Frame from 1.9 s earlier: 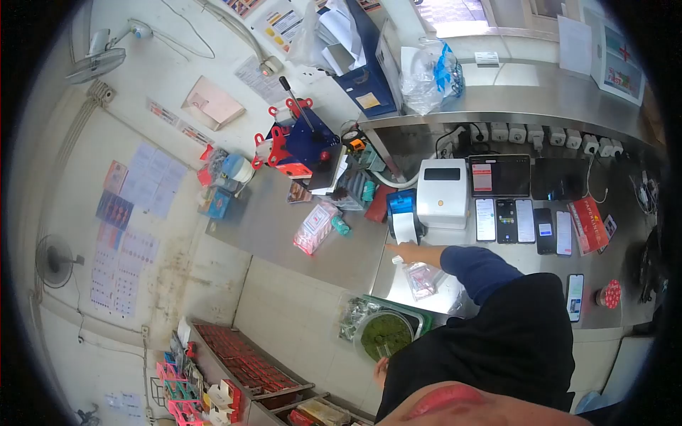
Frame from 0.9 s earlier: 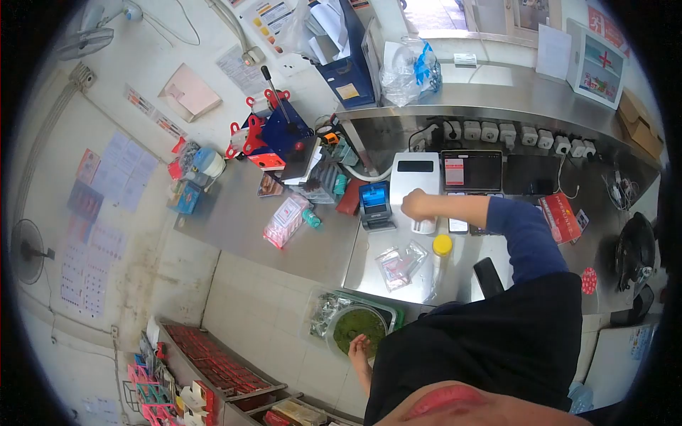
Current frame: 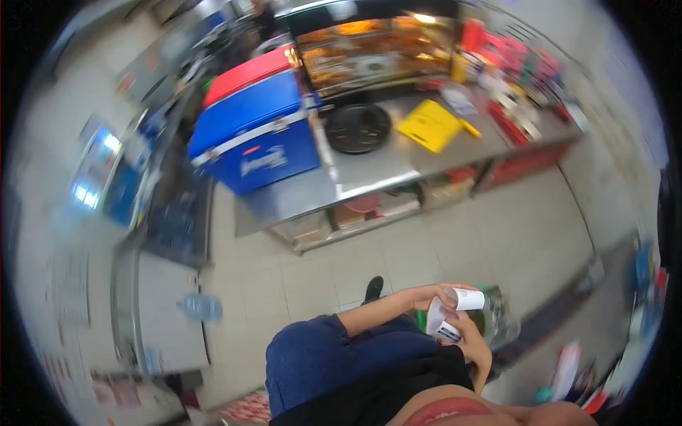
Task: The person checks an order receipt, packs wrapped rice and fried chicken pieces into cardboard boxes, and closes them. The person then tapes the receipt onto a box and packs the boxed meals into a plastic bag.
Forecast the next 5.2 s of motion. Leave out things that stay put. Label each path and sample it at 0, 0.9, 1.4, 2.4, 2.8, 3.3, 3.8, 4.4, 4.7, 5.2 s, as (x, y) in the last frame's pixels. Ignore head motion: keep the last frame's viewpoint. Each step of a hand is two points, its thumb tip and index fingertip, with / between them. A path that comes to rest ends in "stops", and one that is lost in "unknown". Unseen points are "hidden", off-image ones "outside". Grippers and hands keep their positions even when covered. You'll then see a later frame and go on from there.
white paper order receipt: (450, 314) (461, 184) (533, 138) (526, 81) (533, 110) (540, 91) (551, 79) (567, 137) (562, 156) (454, 213)
orange cardboard meal box: hidden hidden hidden hidden (501, 64) (521, 49) (538, 72) (537, 127) (492, 136) (374, 189)
left hand: (455, 305)/(477, 290) (465, 174)/(471, 181) (528, 122)/(534, 128) (517, 80)/(510, 80) (531, 108)/(521, 108) (536, 91)/(527, 90) (545, 80)/(537, 80) (560, 138)/(546, 135) (553, 166)/(537, 148) (440, 228)/(417, 216)
right hand: (441, 343)/(440, 323) (469, 177)/(476, 170) (537, 153)/(536, 156) (535, 82)/(534, 83) (508, 69)/(508, 66) (529, 60)/(531, 59) (551, 79)/(550, 77) (549, 123)/(527, 111) (507, 131)/(490, 119) (394, 178)/(366, 157)

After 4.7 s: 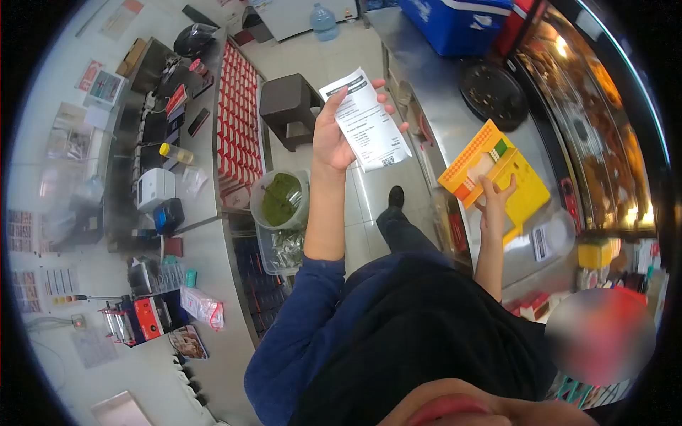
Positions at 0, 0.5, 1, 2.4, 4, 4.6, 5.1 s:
white paper order receipt: (364, 119) (308, 22) outside outside hidden outside outside
orange cardboard meal box: (478, 163) (363, 17) outside outside hidden hidden hidden
red cooler with hinged lid: (522, 21) (522, 21) (522, 21) (522, 21) outside (529, 8) (535, 5)
paper-wrapped rice portion: hidden hidden hidden hidden hidden (490, 9) outside
left hand: (342, 89)/(381, 82) (298, 14)/(311, 8) outside outside unknown
right hand: (483, 176)/(508, 174) (362, 14)/(391, 11) outside outside unknown

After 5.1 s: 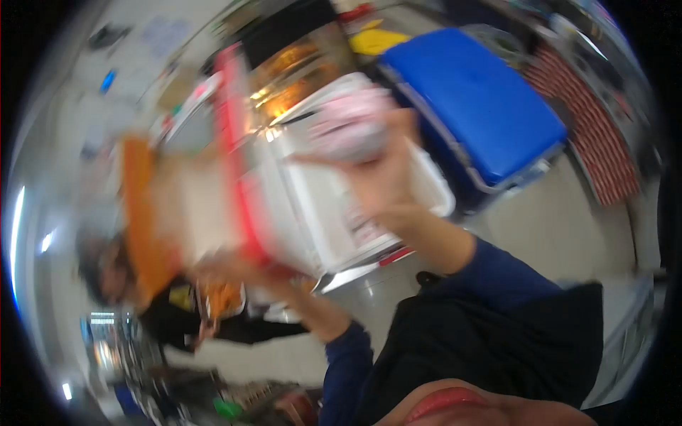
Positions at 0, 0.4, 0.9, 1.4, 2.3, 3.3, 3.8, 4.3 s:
white paper order receipt: (274, 243) (311, 216) (580, 193) (562, 107) (531, 42) (422, 6) (368, 16) (374, 17)
orange cardboard meal box: (176, 213) (282, 157) (604, 145) (596, 102) (525, 34) outside outside (358, 18)
red cooler with hinged lid: (288, 176) (357, 159) stops
paper-wrapped rice portion: (350, 126) (450, 141) (602, 159) (593, 117) (359, 10) stops
left hand: (230, 241)/(199, 254) (310, 218)/(256, 208) (588, 190)/(598, 155) (594, 129)/(587, 103) (536, 36)/(521, 26) outside/(418, 5) (374, 10)/(369, 11) (373, 15)/(366, 17)
right hand: (394, 106)/(355, 95) (468, 134)/(447, 122) (598, 169)/(604, 134) (594, 124)/(594, 104) (535, 43)/(535, 46) outside outside (355, 10)/(354, 13)

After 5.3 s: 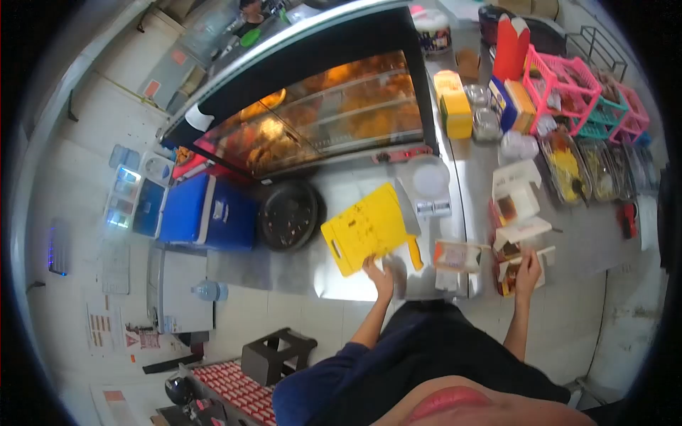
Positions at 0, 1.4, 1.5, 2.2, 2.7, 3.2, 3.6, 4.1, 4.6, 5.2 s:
metal tray of fried chicken: (198, 128) (198, 128) (198, 128) (198, 128) (198, 128) (198, 128) (198, 128) (198, 128) (210, 136) (193, 170)
left hand: (385, 264)/(373, 256) (542, 222)/(550, 209) (569, 231)/(577, 216) (386, 405)/(380, 408) (307, 351)/(309, 350) (179, 266)/(176, 253) (170, 232)/(175, 230) (172, 164)/(176, 163) (177, 164)/(180, 158) (164, 203)/(166, 187)
right hand: (529, 248)/(524, 255) (590, 168)/(585, 165) (578, 185)/(570, 183) (350, 379)/(327, 366) (250, 321)/(241, 320) (194, 250)/(184, 260) (176, 211)/(185, 206) (166, 197)/(170, 193) (189, 152)/(192, 151) (179, 190)/(180, 182)

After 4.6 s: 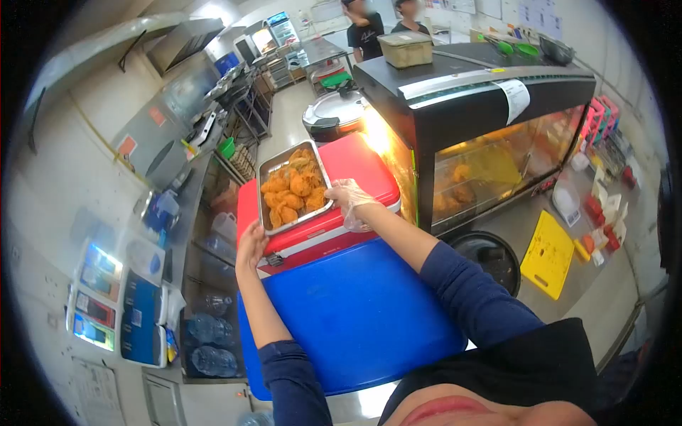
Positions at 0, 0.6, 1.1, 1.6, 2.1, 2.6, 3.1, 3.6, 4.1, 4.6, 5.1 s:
metal tray of fried chicken: (293, 187) (336, 241) (561, 309) (572, 296) (561, 257) stops
fried chicken piece: hidden hidden (594, 313) (594, 313) (594, 313) (607, 233) (614, 178) (598, 194) stops
fried chicken piece: hidden hidden (553, 254) (553, 254) (553, 254) (553, 254) (553, 254) (553, 254) (559, 236) (625, 189) (618, 220)
left hand: (262, 226)/(260, 217) (302, 310)/(288, 271) (532, 392)/(521, 352) (563, 336)/(556, 315) (563, 293)/(551, 276) (562, 292)/(553, 288) (565, 305)/(558, 304) (564, 317)/(557, 319) (549, 333)/(542, 332) (558, 287)/(549, 288) (578, 285)/(571, 286)
right hand: (324, 194)/(325, 194) (389, 262)/(374, 244) (609, 333)/(592, 303) (601, 309)/(594, 294) (587, 258)/(590, 246) (603, 232)/(593, 230) (600, 185)/(597, 178) (596, 202)/(592, 195) (572, 236)/(565, 225) (633, 178)/(625, 173) (621, 212)/(618, 212)

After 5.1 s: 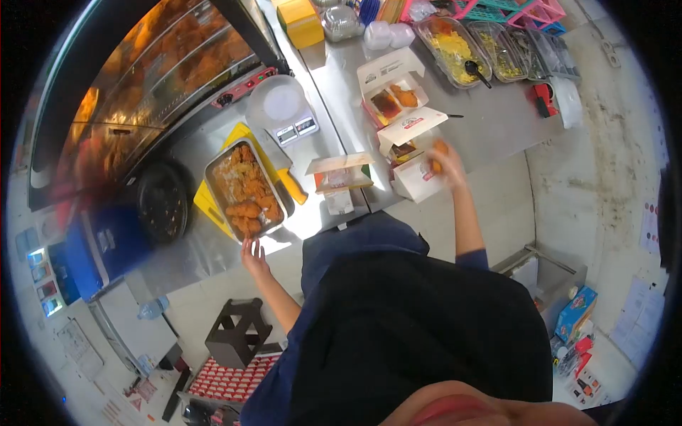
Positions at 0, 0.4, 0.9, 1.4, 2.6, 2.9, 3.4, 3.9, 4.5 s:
metal tray of fried chicken: (245, 192) (245, 192) (245, 192) (245, 192) (245, 192) (245, 192) (245, 192) (241, 196) (199, 138)
fried chicken piece: (438, 157) (432, 149) (425, 139) (425, 139) (425, 139) (425, 139) (425, 139) hidden hidden
fried chicken piece: (245, 210) (245, 210) (242, 207) (258, 195) hidden hidden hidden hidden hidden
sliding glass warmer door: (181, 64) (181, 64) (181, 64) (181, 64) (181, 64) (183, 54) (107, 136) (104, 145) (96, 149)
left hand: (248, 243)/(245, 238) (232, 261)/(229, 256) (196, 282)/(195, 277) (192, 287)/(191, 282) (219, 93)/(218, 72) (196, 50)/(213, 28) (122, 130)/(105, 120) (134, 128)/(126, 106) (167, 193)/(178, 189)
right hand: (432, 150)/(434, 146) (409, 134)/(412, 124) (226, 221)/(226, 208) (228, 204)/(228, 194) (456, 195)/(465, 189) (358, 211)/(360, 202) (299, 219)/(302, 212) (271, 225)/(277, 206) (229, 163)/(234, 145)

